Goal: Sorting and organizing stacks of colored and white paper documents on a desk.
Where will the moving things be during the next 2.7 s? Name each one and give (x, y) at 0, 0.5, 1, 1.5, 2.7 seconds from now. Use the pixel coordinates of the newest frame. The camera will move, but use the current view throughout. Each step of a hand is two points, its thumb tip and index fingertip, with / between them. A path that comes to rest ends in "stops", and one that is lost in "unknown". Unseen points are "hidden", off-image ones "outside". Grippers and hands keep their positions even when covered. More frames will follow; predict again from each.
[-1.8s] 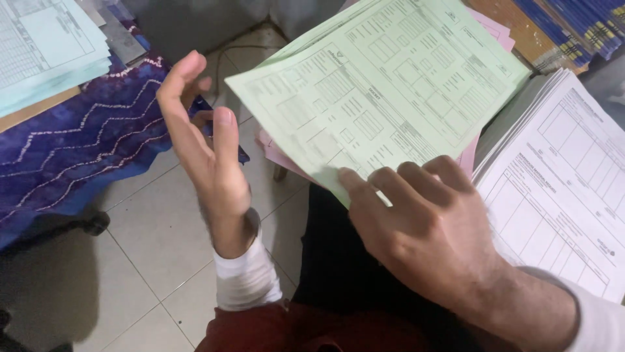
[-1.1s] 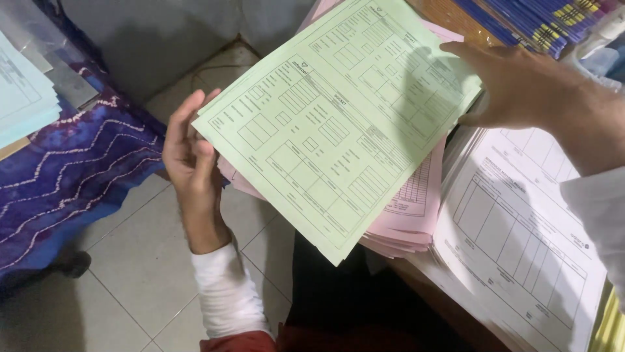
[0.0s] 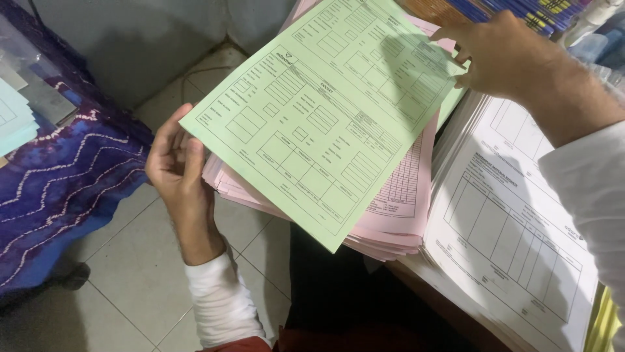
left hand: (198, 138)/(184, 109) (314, 260)/(322, 199) (352, 244)/(337, 199) (167, 154)/(135, 106) (340, 233)/(322, 180)
right hand: (463, 84)/(436, 38) (387, 131)/(378, 102) (369, 151)/(361, 120) (476, 96)/(439, 46) (410, 110)/(362, 103)

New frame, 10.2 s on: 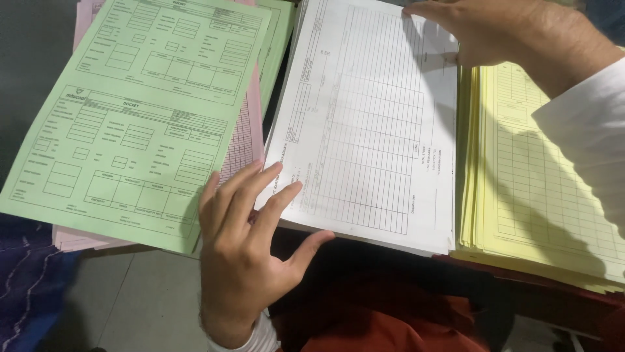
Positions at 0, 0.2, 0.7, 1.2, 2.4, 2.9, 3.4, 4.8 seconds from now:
white ruled table form sheet: (366, 119) (363, 117) (357, 124) (359, 120) (354, 111) stops
yellow table form sheet: hidden hidden hidden hidden outside outside outside (530, 205)
left hand: (339, 232)/(298, 188) (394, 273)/(360, 212) (410, 262)/(365, 216) (409, 262)/(370, 216) unknown
right hand: (463, 50)/(412, 7) (469, 54)/(400, 14) (362, 165)/(355, 111) (378, 86)/(398, 28) outside outside outside (587, 330)/outside

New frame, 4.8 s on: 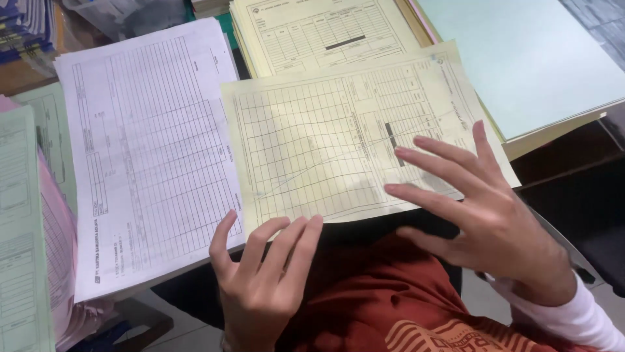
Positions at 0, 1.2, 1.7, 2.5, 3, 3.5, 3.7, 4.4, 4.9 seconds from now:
yellow table form sheet: (361, 137) (352, 97) (354, 90) (338, 94) stops
green docket form sheet: (518, 54) (518, 54) (518, 54) (532, 51) (533, 29) (514, 51) (437, 63) outside outside
left hand: (315, 223)/(318, 225) (365, 210)/(301, 155) (338, 190)/(308, 173) (349, 201)/(336, 180) (350, 204)/(336, 182) (369, 211)/(330, 174) outside/(304, 196) outside outside
right hand: (403, 226)/(397, 188) (435, 195)/(446, 82) (441, 164)/(442, 98) (494, 100)/(500, 80) (573, 91)/(555, 56) outside (495, 137)/(486, 149) unknown

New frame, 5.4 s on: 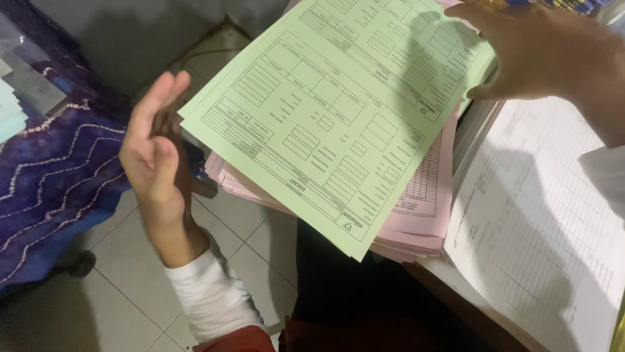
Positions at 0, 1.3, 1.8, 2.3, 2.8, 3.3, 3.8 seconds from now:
green docket form sheet: (342, 98) (367, 95) stops
left hand: (162, 141)/(165, 78) outside (417, 337)/(424, 332) (415, 325)/(421, 315) stops
right hand: (471, 99)/(452, 11) outside outside outside outside outside outside

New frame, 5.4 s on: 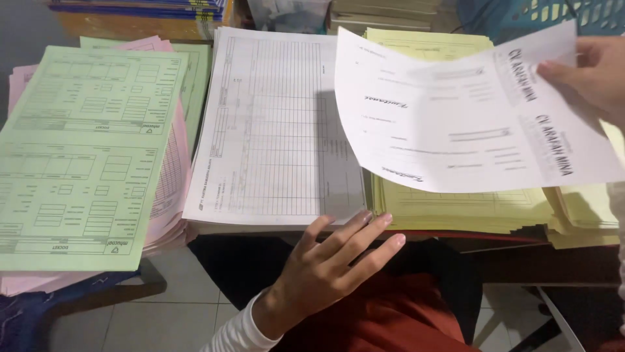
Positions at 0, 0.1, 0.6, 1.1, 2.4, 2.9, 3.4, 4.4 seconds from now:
yellow table form sheet: (459, 203) (459, 203) (459, 203) (459, 203) (459, 203) (459, 203) (477, 150) (541, 120)
white CV. Arafah Mina receipt sheet: (469, 117) (466, 129) (411, 148) (282, 120) (272, 128) stops
left hand: (384, 245)/(397, 238) (388, 240)/(395, 234) (356, 250)/(358, 252) (321, 232)/(330, 227) (270, 225)/(253, 202) (315, 225)/(297, 201) (464, 238)/(457, 241) (430, 217)/(424, 195)
right hand: (545, 64)/(542, 56) (518, 81)/(517, 73) (462, 50)/(452, 43) outside (312, 52)/(302, 20) unknown

